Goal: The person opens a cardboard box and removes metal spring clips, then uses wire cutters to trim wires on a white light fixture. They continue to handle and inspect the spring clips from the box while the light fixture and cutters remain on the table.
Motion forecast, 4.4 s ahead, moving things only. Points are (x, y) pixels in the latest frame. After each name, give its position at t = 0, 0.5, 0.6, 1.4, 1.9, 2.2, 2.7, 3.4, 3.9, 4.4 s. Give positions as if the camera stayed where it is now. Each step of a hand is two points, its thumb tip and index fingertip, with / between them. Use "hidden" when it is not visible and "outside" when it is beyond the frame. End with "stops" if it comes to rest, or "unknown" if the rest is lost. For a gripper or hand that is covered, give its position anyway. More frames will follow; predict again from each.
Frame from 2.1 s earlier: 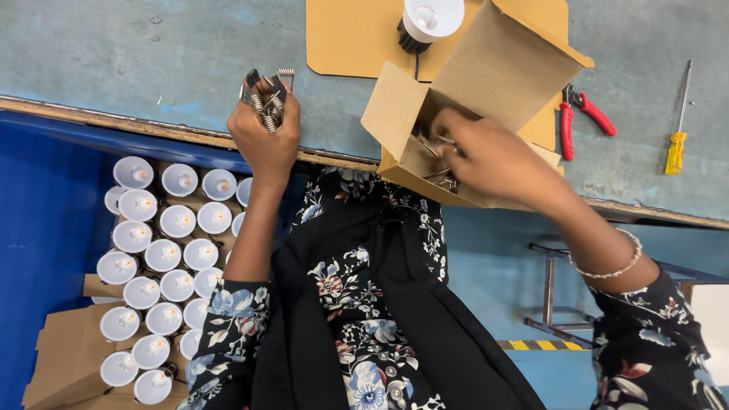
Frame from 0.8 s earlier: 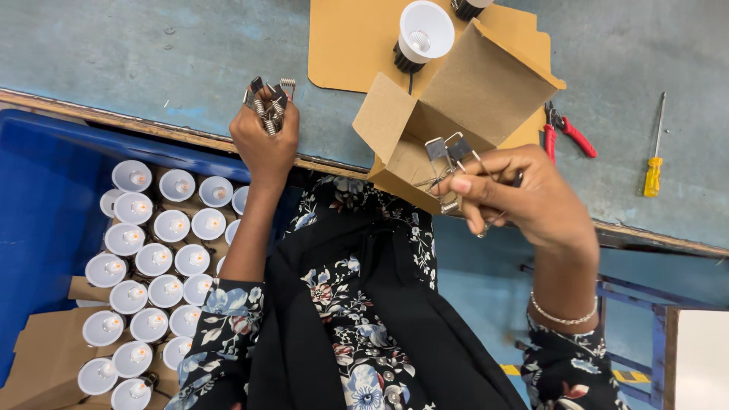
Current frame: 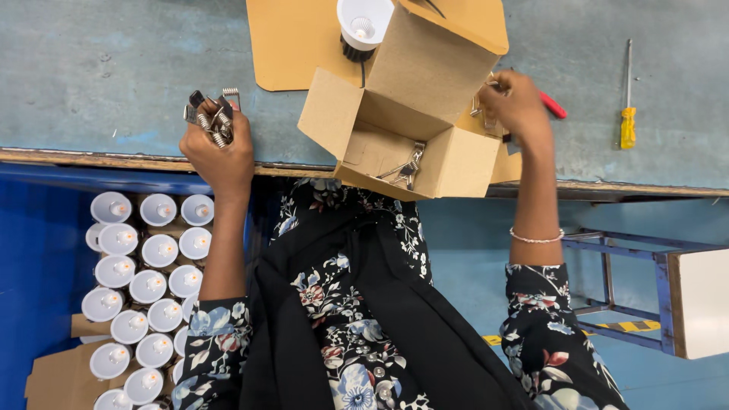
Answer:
metal spring clip: hidden hidden hidden (399, 131) (403, 126) (408, 117) (426, 120) (436, 117) (443, 116) (448, 114)
metal spring clip: hidden hidden hidden hidden hidden hidden (386, 156) (398, 154) (409, 150) (409, 144)
right hand: (482, 87)/(484, 89) (425, 174)/(412, 155) (421, 177)/(405, 162) (411, 123)/(395, 123) (412, 126)/(401, 112) (411, 122)/(411, 121) (425, 126)/(416, 131) (411, 169)/(415, 152) (422, 141)/(421, 147) (425, 137)/(426, 144)

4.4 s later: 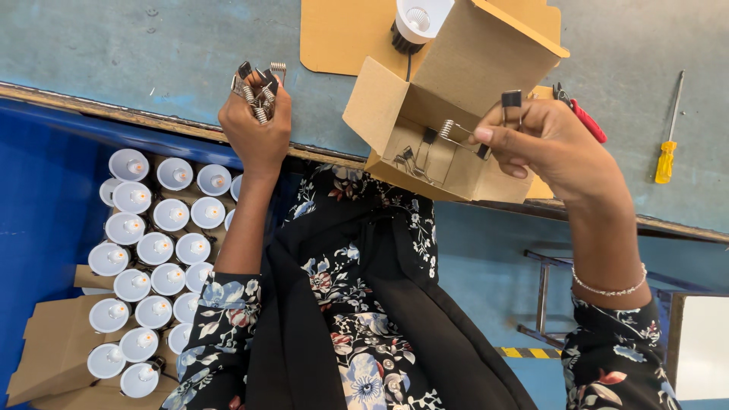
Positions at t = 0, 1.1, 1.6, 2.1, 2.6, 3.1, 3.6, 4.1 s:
bunch of metal spring clips: (257, 90) (256, 82) (257, 84) (254, 78) (253, 74) stops
metal spring clip: (511, 114) (493, 141) (494, 144) (501, 159) (497, 186) (497, 185) (495, 192) (502, 195)
metal spring clip: (465, 139) (460, 139) (471, 148) (487, 172) (474, 193) (460, 184) (459, 189) (466, 195)
right hand: (483, 134)/(481, 142) (479, 141)/(465, 150) (481, 149)/(468, 153) (491, 175)/(474, 180) (475, 195)/(463, 195) (465, 193)/(458, 195) (479, 193)/(462, 196) (485, 196)/(472, 200)

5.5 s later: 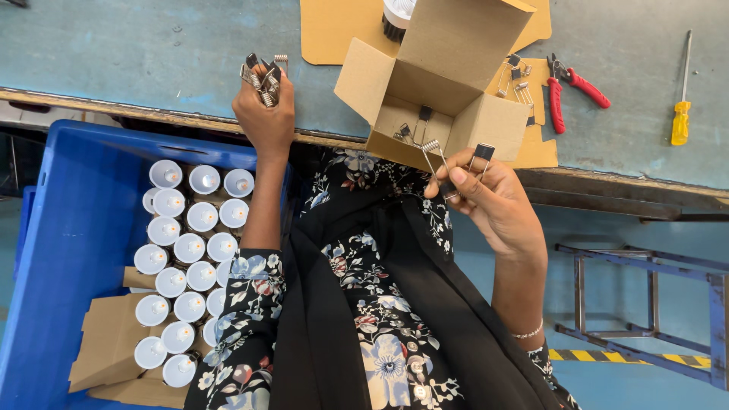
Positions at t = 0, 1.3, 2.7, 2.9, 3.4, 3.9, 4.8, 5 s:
bunch of metal spring clips: (263, 79) (265, 82) (210, 224) (280, 195) (339, 184) (327, 176) (321, 98) (321, 95)
metal spring clip: (480, 163) (484, 158) (320, 64) (351, 124) hidden hidden hidden hidden
metal spring clip: (440, 170) (437, 182) (213, 48) stops
metal spring clip: (406, 134) (406, 134) (406, 134) (406, 134) (406, 134) (406, 134) (456, 127) (456, 128)
left hand: (282, 73)/(277, 83) (283, 76)/(279, 85) (215, 205)/(220, 207) (281, 184)/(292, 184) (357, 176)/(361, 182) (335, 169)/(336, 170) (346, 91)/(340, 105) (346, 87)/(341, 97)
right hand: (457, 170)/(447, 178) (449, 167)/(452, 171) (301, 68)/(294, 46) (332, 151)/(320, 131) (375, 184)/(358, 152) (465, 160)/(458, 144) (457, 123)/(461, 116) (483, 110)/(480, 110)

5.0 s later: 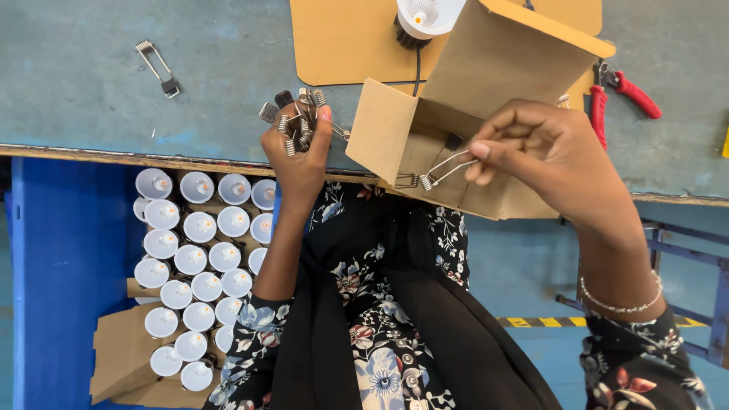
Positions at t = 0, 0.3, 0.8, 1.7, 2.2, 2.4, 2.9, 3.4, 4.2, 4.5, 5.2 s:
bunch of metal spring clips: (296, 118) (290, 114) (291, 104) (288, 99) (289, 98) (290, 98) (290, 99) (290, 101) (296, 104) stops
metal spring clip: (449, 169) (452, 184) (439, 204) (442, 217) (444, 214) (447, 221) (458, 237) (536, 143) (546, 111) stops
metal spring clip: (448, 149) (448, 149) (448, 149) (448, 149) (448, 149) (448, 149) (448, 149) (448, 149) (448, 149) (425, 165) (418, 141)
left hand: (325, 109)/(320, 119) (320, 105)/(317, 110) (319, 97)/(315, 100) (315, 93)/(309, 105) (317, 93)/(312, 103) (319, 94)/(312, 103) (318, 95)/(311, 104) (319, 95)/(311, 101) (326, 98)/(316, 111) (326, 100)/(316, 116) (324, 100)/(314, 109)
right hand: (480, 149)/(477, 145) (490, 169)/(486, 162) (478, 208)/(482, 192) (472, 226)/(474, 194) (475, 222)/(477, 191) (481, 225)/(482, 198) (490, 232)/(498, 208) (563, 167)/(584, 147) (551, 113)/(539, 94) (440, 167)/(425, 158) (425, 143)/(424, 137)

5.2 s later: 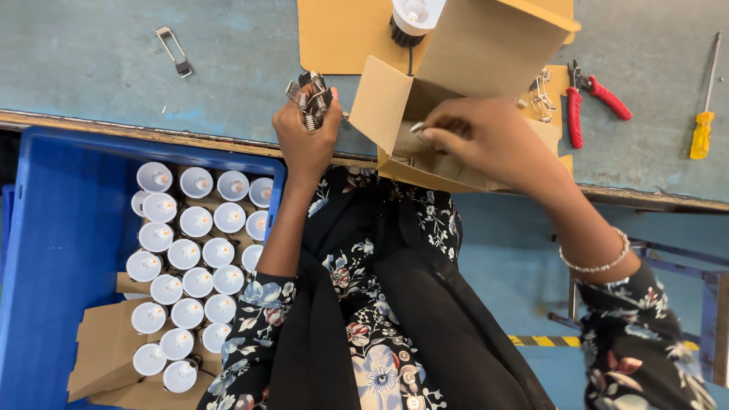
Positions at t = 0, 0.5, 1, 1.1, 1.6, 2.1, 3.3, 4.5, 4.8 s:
bunch of metal spring clips: (311, 99) (308, 96) (315, 95) (315, 93) (311, 97) (315, 99) (310, 94) (308, 156) (365, 173)
metal spring clip: (426, 132) (457, 156) (571, 71) (549, 77) (538, 94) (538, 94) (538, 94) hidden hidden
metal spring clip: (402, 161) (402, 161) (402, 161) (402, 161) (402, 161) (409, 148) (461, 164) hidden hidden
left hand: (335, 94)/(326, 103) (333, 94)/(322, 108) (341, 89)/(331, 102) (341, 90)/(330, 104) (337, 93)/(327, 105) (338, 95)/(330, 104) (335, 90)/(325, 104) (321, 155)/(324, 146) (381, 171)/(388, 170)
right hand: (432, 135)/(430, 130) (480, 136)/(465, 137) (593, 62)/(580, 63) (564, 62)/(557, 64) (436, 146)/(428, 131) (420, 135)/(415, 134) (488, 179)/(464, 148) (581, 110)/(599, 83) (403, 236)/(412, 212)

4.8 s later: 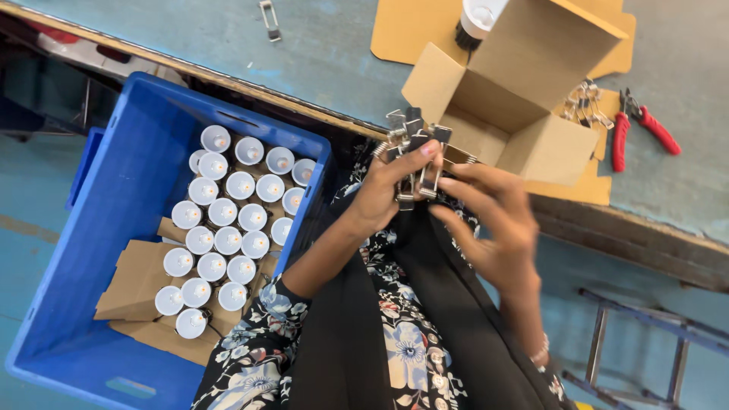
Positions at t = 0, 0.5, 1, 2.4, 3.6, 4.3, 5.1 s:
bunch of metal spring clips: (412, 150) (421, 159) (421, 176) (430, 195) (417, 178) (405, 173) (405, 173)
metal spring clip: (458, 159) (503, 183) (493, 185) (464, 193) (491, 198) (477, 198) (478, 198)
left hand: (428, 150)/(434, 153) (446, 158)/(447, 172) (448, 182)/(451, 192) (451, 215)/(452, 224) (447, 197)/(454, 200) (437, 189)/(438, 193) (436, 189)/(434, 194)
right hand: (437, 211)/(451, 186) (541, 189)/(525, 182) (530, 186)/(514, 183) (471, 198)/(461, 186) (521, 194)/(527, 181) (513, 201)/(519, 196) (503, 210)/(516, 193)

